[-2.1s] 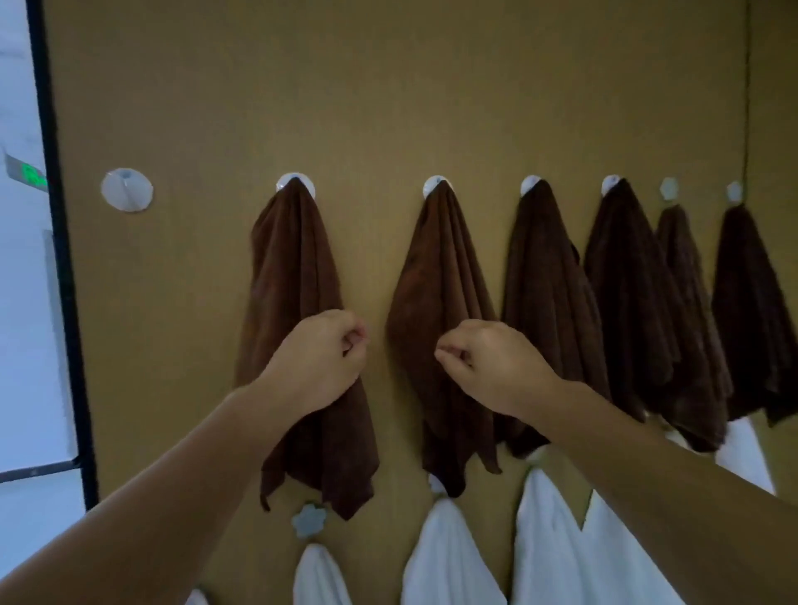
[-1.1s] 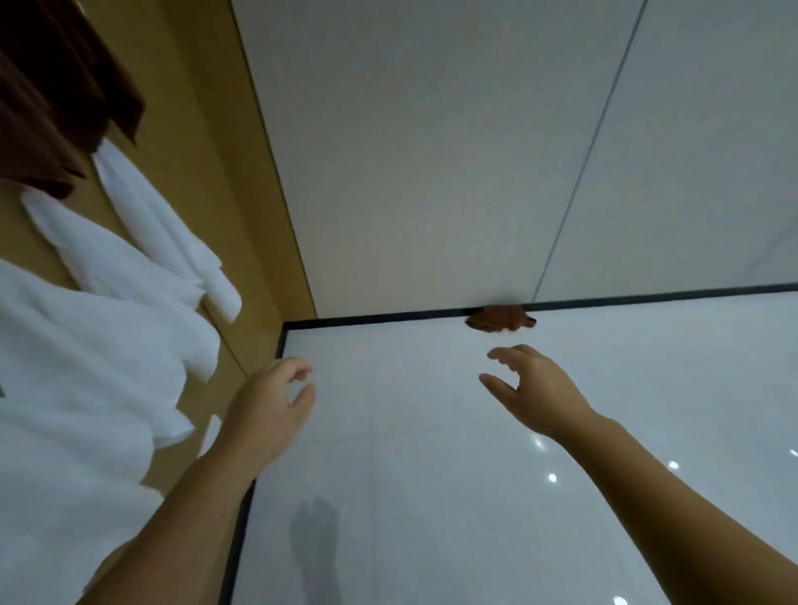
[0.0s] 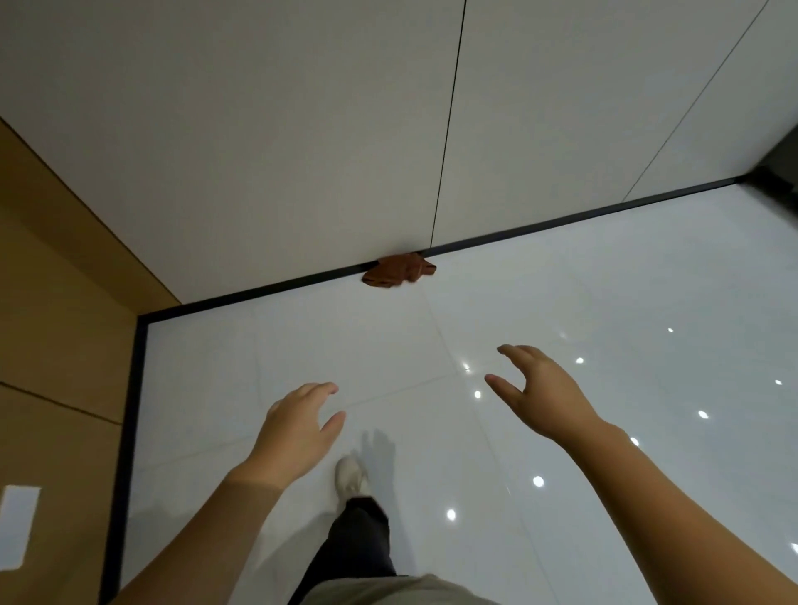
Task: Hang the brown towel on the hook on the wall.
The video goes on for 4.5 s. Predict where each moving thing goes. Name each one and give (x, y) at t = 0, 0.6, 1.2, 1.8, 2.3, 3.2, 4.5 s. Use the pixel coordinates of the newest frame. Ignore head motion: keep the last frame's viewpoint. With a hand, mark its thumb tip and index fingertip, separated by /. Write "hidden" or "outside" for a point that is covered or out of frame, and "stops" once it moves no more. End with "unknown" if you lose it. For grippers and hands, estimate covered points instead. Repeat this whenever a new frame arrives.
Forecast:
brown towel: (398, 269) (398, 269) (398, 269) (398, 269) (392, 271) (391, 113) outside
left hand: (342, 407)/(335, 380) (370, 217)/(366, 210) (401, 183)/(394, 184) (389, 233)/(385, 231) (392, 273)/(389, 270) (387, 100)/(370, 98) outside
right hand: (488, 374)/(499, 343) (462, 227)/(473, 218) (470, 167)/(472, 166) (435, 231)/(438, 229) (408, 260)/(407, 255) (380, 71)/(382, 77) outside

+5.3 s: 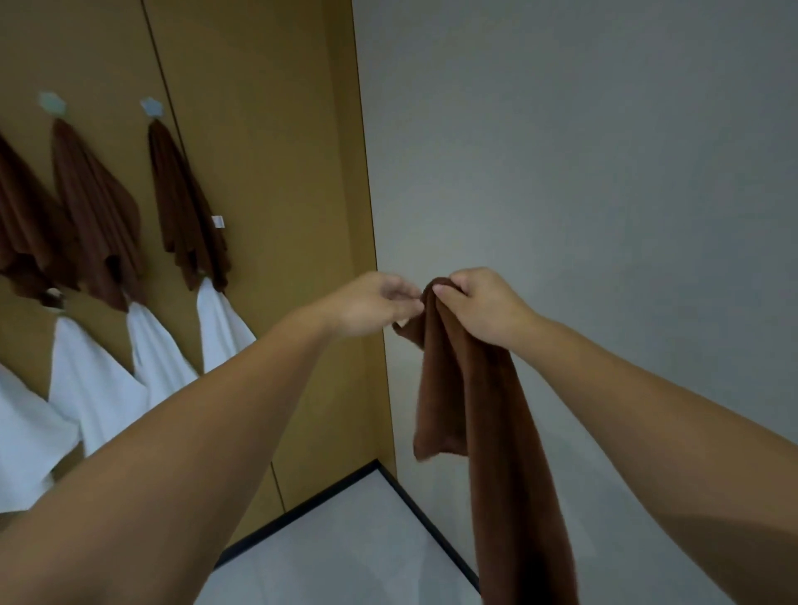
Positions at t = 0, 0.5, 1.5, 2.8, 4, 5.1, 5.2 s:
brown towel: (493, 430) (454, 421) (486, 454) (343, 467) outside outside outside
left hand: (422, 304)/(425, 302) (407, 273)/(413, 286) (412, 337)/(407, 338) (305, 361)/(307, 362) outside outside outside
right hand: (436, 282)/(454, 308) (453, 311)/(467, 333) (405, 306)/(416, 323) (325, 355)/(341, 362) outside outside outside

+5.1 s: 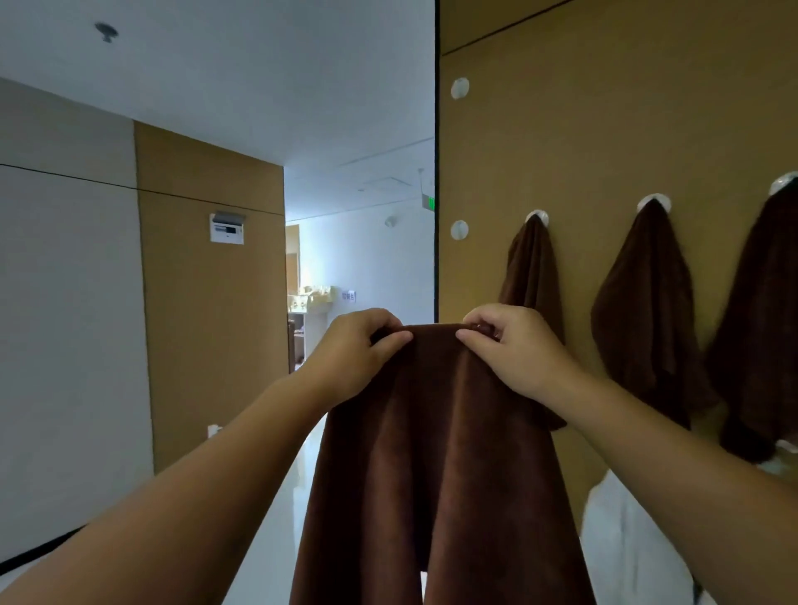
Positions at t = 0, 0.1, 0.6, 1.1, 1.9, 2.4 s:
brown towel: (439, 468) (436, 427) (427, 331) (448, 295) (458, 298) (457, 317)
left hand: (409, 330)/(409, 339) (413, 313)/(413, 321) (415, 265)/(418, 268) (437, 231)/(442, 229) (444, 236)/(449, 233) (441, 266)/(449, 266)
right hand: (458, 331)/(459, 337) (454, 311)/(455, 318) (441, 263)/(441, 265) (460, 231)/(463, 233) (470, 234)/(470, 235) (476, 277)/(469, 278)

